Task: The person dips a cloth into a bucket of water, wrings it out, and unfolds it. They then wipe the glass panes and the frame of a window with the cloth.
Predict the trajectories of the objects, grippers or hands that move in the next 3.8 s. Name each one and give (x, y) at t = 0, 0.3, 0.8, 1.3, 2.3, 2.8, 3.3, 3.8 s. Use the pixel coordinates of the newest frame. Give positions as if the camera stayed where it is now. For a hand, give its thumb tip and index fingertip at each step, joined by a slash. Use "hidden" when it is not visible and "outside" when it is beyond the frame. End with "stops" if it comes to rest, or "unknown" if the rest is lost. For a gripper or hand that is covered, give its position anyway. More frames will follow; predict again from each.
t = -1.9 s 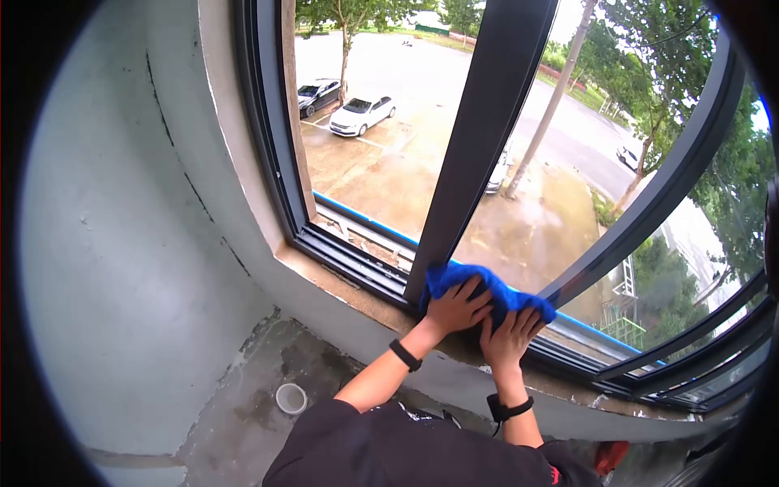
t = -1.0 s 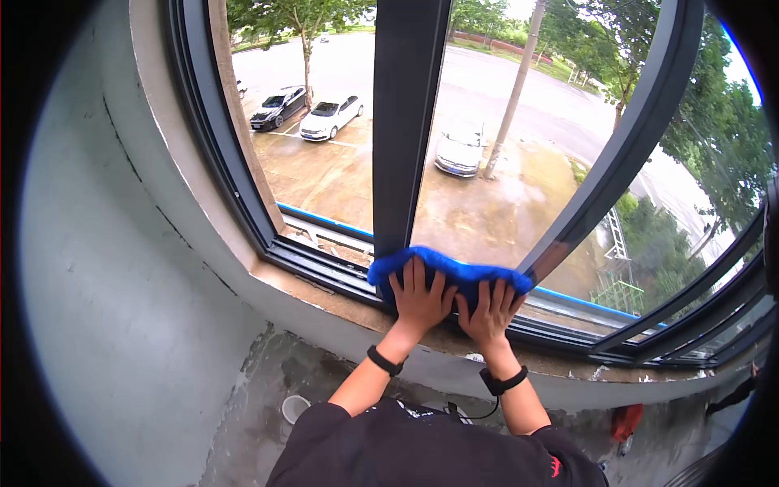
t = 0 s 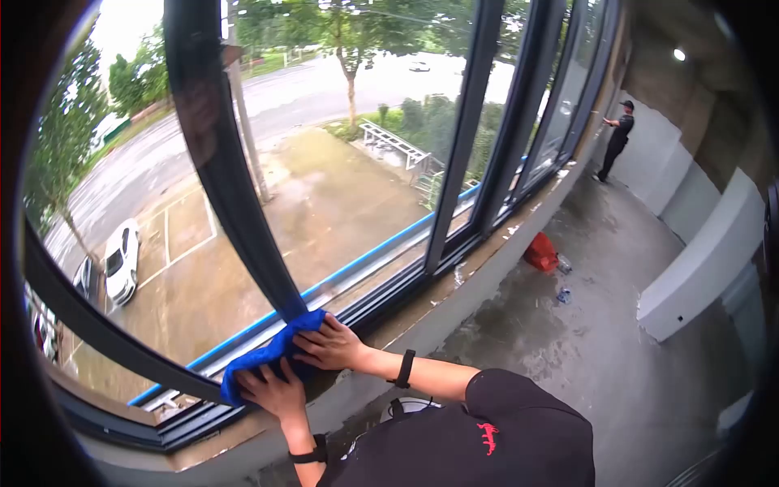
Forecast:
blue cloth: (275, 353) (245, 310) (297, 321) (328, 217) (418, 162) (397, 250) (419, 207) (397, 248)
dark-framed sliding window sash: (243, 183) (243, 183) (243, 183) (243, 183) (243, 183) (243, 183) (243, 183) (262, 217)
left hand: (278, 359)/(253, 354) (245, 322)/(205, 313) (298, 323)/(265, 318) (327, 233)/(293, 212) (423, 171)/(406, 145) (393, 258)/(383, 247) (404, 167)/(396, 139) (396, 257)/(380, 240)
right hand: (298, 356)/(293, 336) (267, 324)/(259, 283) (307, 324)/(308, 293) (336, 230)/(360, 178) (415, 174)/(427, 140) (404, 257)/(410, 231) (430, 172)/(436, 139) (407, 252)/(406, 237)

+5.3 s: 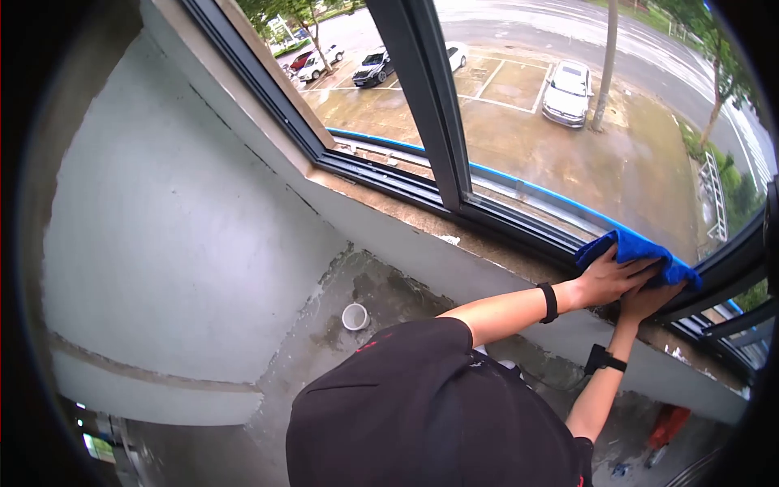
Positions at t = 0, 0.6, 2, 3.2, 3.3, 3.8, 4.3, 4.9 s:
blue cloth: (638, 258) (569, 112) (445, 105) (475, 178) (482, 170) (534, 217) (496, 121) (489, 139)
dark-framed sliding window sash: (602, 122) (561, 36) stops
left hand: (630, 284)/(653, 270) (579, 127)/(579, 86) (432, 133)/(417, 107) (464, 176)/(435, 148) (475, 171)/(443, 141) (540, 227)/(543, 205) (506, 140)/(509, 110) (486, 158)/(499, 136)
right hand: (643, 265)/(673, 259) (592, 116)/(645, 101) (457, 116)/(481, 107) (486, 196)/(488, 174) (499, 190)/(505, 164) (544, 226)/(562, 207) (492, 129)/(520, 102) (488, 152)/(515, 124)

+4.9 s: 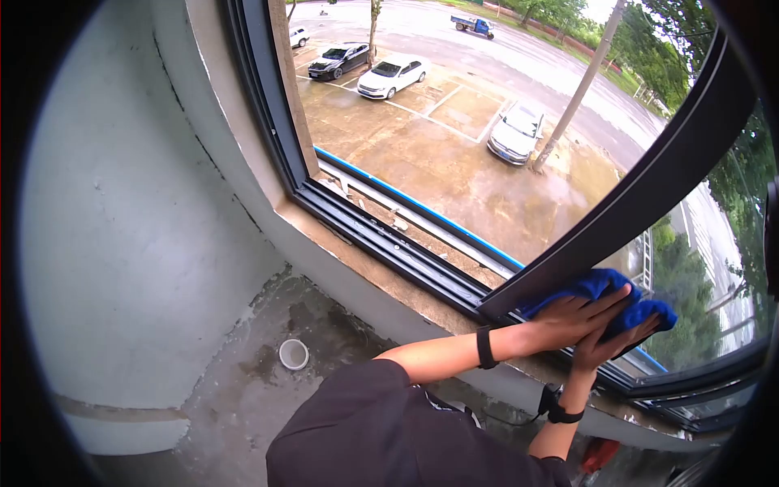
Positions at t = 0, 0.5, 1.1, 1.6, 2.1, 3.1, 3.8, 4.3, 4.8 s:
blue cloth: (605, 304) (589, 326) (569, 335) (634, 305) (657, 294) (609, 320) (653, 316) (675, 322) (574, 338)
left hand: (592, 318)/(616, 306) (589, 339)/(609, 328) (567, 345)/(584, 329) (617, 313)/(632, 291) (648, 312)/(666, 280) (595, 320)/(602, 296) (644, 326)/(655, 300) (665, 328)/(682, 309) (564, 342)/(566, 323)
right hand: (603, 320)/(643, 313) (594, 340)/(630, 336) (567, 346)/(602, 333) (646, 314)/(682, 310) (668, 312)/(704, 308) (613, 326)/(644, 319) (661, 327)/(686, 318) (676, 331)/(699, 325) (579, 347)/(598, 337)

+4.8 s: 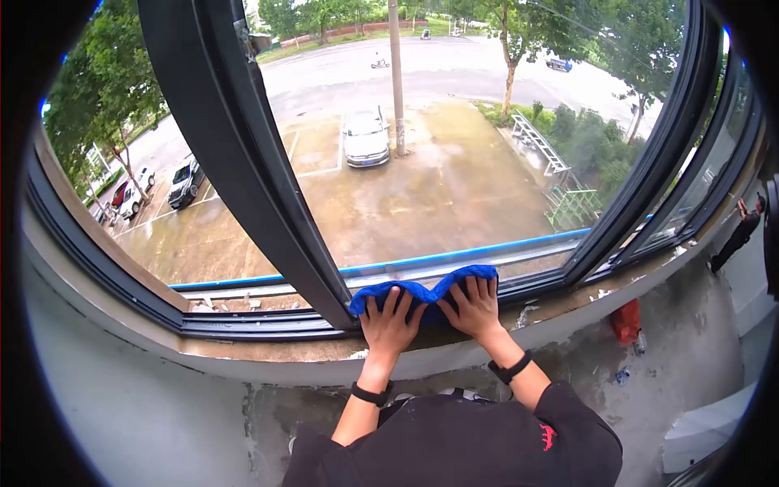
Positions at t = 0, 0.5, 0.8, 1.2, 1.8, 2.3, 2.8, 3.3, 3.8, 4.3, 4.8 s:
blue cloth: (426, 296) (424, 250) (410, 276) (416, 260) (404, 251) (389, 226) (388, 272) (410, 279) (413, 222) (423, 254) (411, 296)
left hand: (421, 305)/(405, 290) (412, 262)/(394, 240) (399, 279)/(385, 260) (407, 263)/(392, 245) (398, 261)/(392, 241) (390, 240)/(377, 214) (391, 289)/(388, 270) (405, 289)/(401, 271) (410, 232)/(404, 201) (420, 265)/(411, 244) (410, 297)/(402, 287)
right hand: (442, 298)/(448, 278) (436, 258)/(455, 225) (427, 286)/(439, 260) (428, 269)/(448, 239) (420, 259)/(438, 232) (413, 241)/(426, 208) (410, 287)/(416, 263) (418, 288)/(438, 262) (435, 233)/(474, 192) (438, 266)/(469, 229) (429, 304)/(441, 280)

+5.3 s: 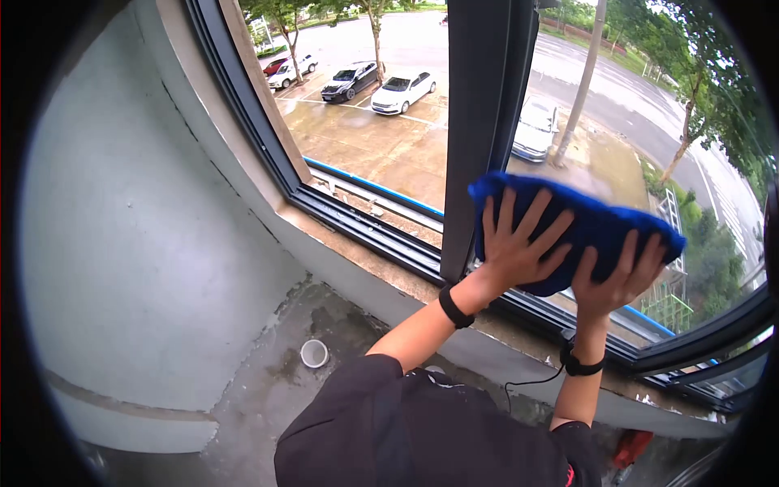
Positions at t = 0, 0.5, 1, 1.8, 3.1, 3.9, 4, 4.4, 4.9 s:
blue cloth: (576, 234) (586, 231) (539, 287) (548, 273) (561, 280) (557, 286) (557, 287) (548, 296) (585, 233)
left hand: (562, 242)/(567, 217) (581, 249)/(584, 216) (531, 291)/(534, 270) (546, 278)/(551, 253) (558, 286)/(556, 265) (551, 291)/(552, 271) (551, 292)/(549, 272) (544, 299)/(544, 283) (586, 248)/(588, 209)
right hand: (590, 247)/(630, 234) (604, 252)/(641, 239) (542, 304)/(573, 294) (561, 292)/(601, 282) unknown

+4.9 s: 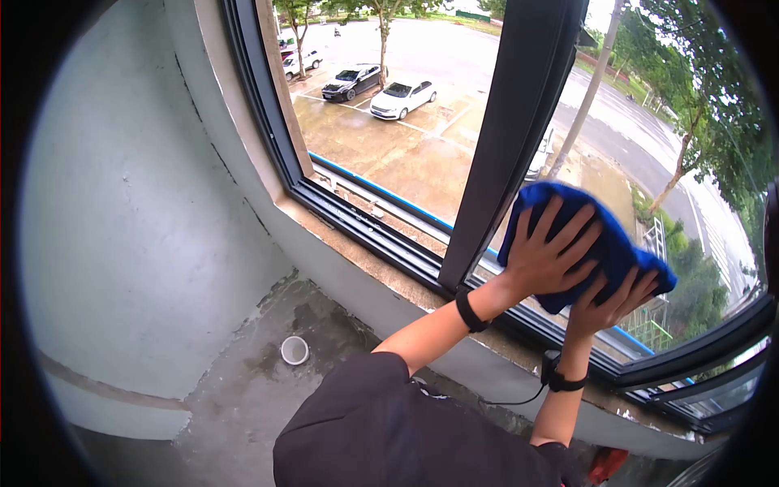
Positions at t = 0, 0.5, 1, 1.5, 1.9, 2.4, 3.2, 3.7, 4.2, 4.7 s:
blue cloth: (587, 250) (570, 253) (536, 304) (568, 256) (575, 246) (546, 298) (559, 299) (559, 258) (610, 233) (582, 326)
left hand: (586, 263)/(592, 228) (570, 268)/(568, 234) (544, 308)/(549, 287) (563, 274)/(571, 253) (572, 265)/(587, 246) (547, 308)/(553, 292) (550, 310)/(555, 286) (544, 268)/(545, 240) (597, 248)/(599, 200) (580, 327)/(588, 309)
right hand: (606, 271)/(638, 266) (588, 276)/(617, 265) (545, 320)/(575, 310) (580, 276)/(626, 270) (584, 267)/(631, 262) (554, 309)/(586, 301) (565, 310)/(604, 303) (560, 271)/(605, 260) (616, 252)/(664, 240) (578, 329)/(600, 324)

